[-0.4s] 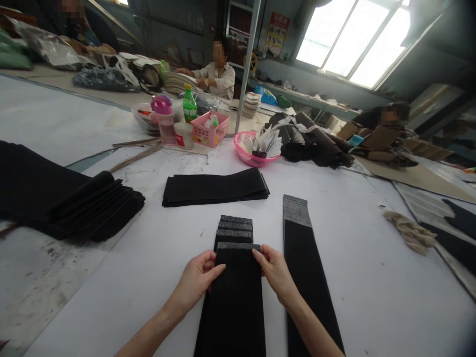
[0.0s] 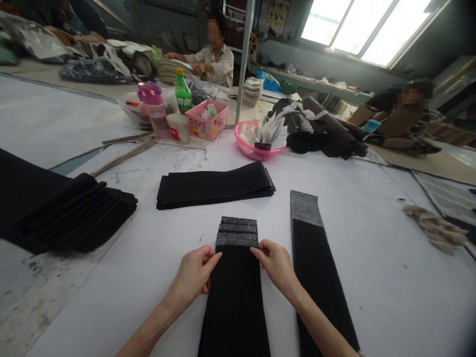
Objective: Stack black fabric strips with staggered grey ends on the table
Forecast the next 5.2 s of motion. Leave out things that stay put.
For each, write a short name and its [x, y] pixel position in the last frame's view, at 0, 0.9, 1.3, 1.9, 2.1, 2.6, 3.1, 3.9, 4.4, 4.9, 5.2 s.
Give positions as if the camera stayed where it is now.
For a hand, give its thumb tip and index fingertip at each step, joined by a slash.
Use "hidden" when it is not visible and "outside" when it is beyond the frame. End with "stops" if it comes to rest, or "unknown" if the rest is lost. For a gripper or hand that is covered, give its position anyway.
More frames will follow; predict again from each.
black fabric strip with grey end: [236, 300] [237, 289] [238, 284] [238, 281] [238, 282] [237, 285] [238, 289] [237, 291] stops
left hand: [223, 252]/[214, 267] [222, 244]/[214, 258] [224, 245]/[215, 259] [224, 245]/[215, 260] [223, 246]/[214, 261] [222, 246]/[214, 259] stops

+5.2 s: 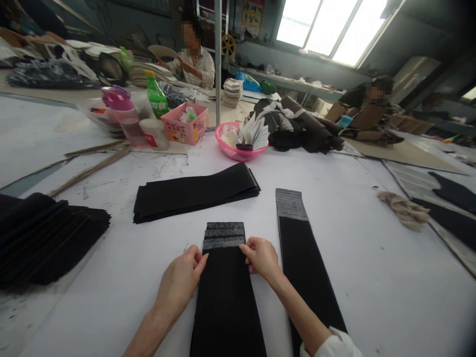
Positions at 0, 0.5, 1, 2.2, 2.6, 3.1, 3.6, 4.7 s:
black fabric strip with grey end: [226, 301] [228, 303] [228, 307] [226, 310] [227, 310] [226, 311] [226, 308] [226, 304]
left hand: [205, 254]/[200, 265] [209, 260]/[223, 245] [210, 260]/[222, 245] [210, 247]/[210, 252] [208, 247]/[213, 238] [208, 247]/[211, 246] stops
right hand: [244, 246]/[246, 256] [244, 246]/[248, 249] [237, 256]/[232, 246] [223, 246]/[225, 239] [223, 246]/[225, 238] [222, 246]/[226, 245] [222, 245]/[218, 242] [224, 245]/[217, 244]

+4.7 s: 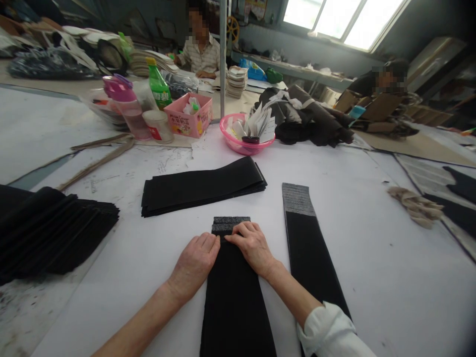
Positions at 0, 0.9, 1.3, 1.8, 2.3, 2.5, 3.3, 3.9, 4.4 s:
black fabric strip with grey end: [235, 297] [237, 306] [238, 307] [238, 304] [238, 304] [237, 305] [237, 302] [237, 301] [235, 304]
left hand: [212, 247]/[219, 240] [213, 249]/[227, 238] [222, 247]/[230, 239] [222, 249]/[236, 238] [226, 248]/[239, 237] [227, 249]/[242, 238] [230, 246]/[246, 236] [232, 246]/[249, 236] [233, 247]/[243, 237]
right hand: [232, 240]/[225, 238] [237, 241]/[234, 240] [238, 241]/[235, 241] [244, 240]/[244, 240] [246, 240]/[244, 240] [251, 240]/[250, 240] [254, 239]/[252, 237] [257, 242]/[250, 236] [257, 247]/[247, 233]

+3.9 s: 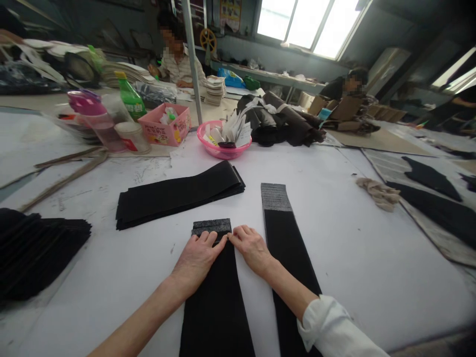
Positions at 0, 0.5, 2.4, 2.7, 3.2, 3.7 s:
black fabric strip with grey end: [215, 298] [212, 304] hidden hidden hidden outside
right hand: [234, 241]/[228, 236] [234, 245]/[224, 234] [214, 250]/[219, 243] [216, 253]/[212, 250] unknown

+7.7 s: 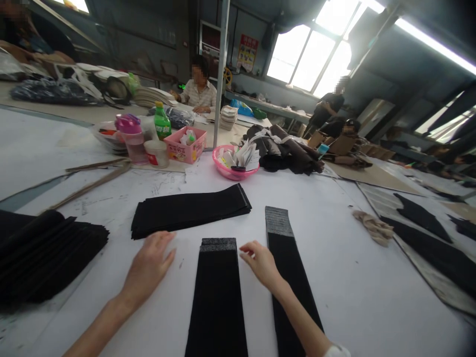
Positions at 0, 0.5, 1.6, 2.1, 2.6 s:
black fabric strip with grey end: [217, 301] [218, 325] hidden hidden outside
black fabric strip with grey end: [295, 285] [295, 285] [295, 285] [295, 285] [295, 335]
left hand: [175, 249]/[177, 237] [203, 332]/[212, 324] unknown
right hand: [244, 252]/[242, 250] outside/[229, 332] unknown

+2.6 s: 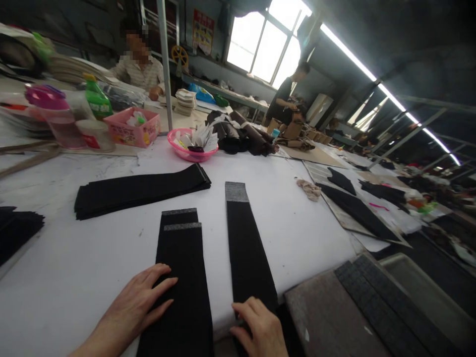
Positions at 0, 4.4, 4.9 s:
black fabric strip with grey end: [181, 293] [181, 227] [181, 227]
black fabric strip with grey end: [249, 268] [189, 287] [184, 285]
left hand: [169, 301]/[174, 284] [150, 298]/[141, 318] [170, 237]/[165, 247]
right hand: [236, 336]/[229, 314] [193, 245]/[186, 249] [193, 241]/[191, 247]

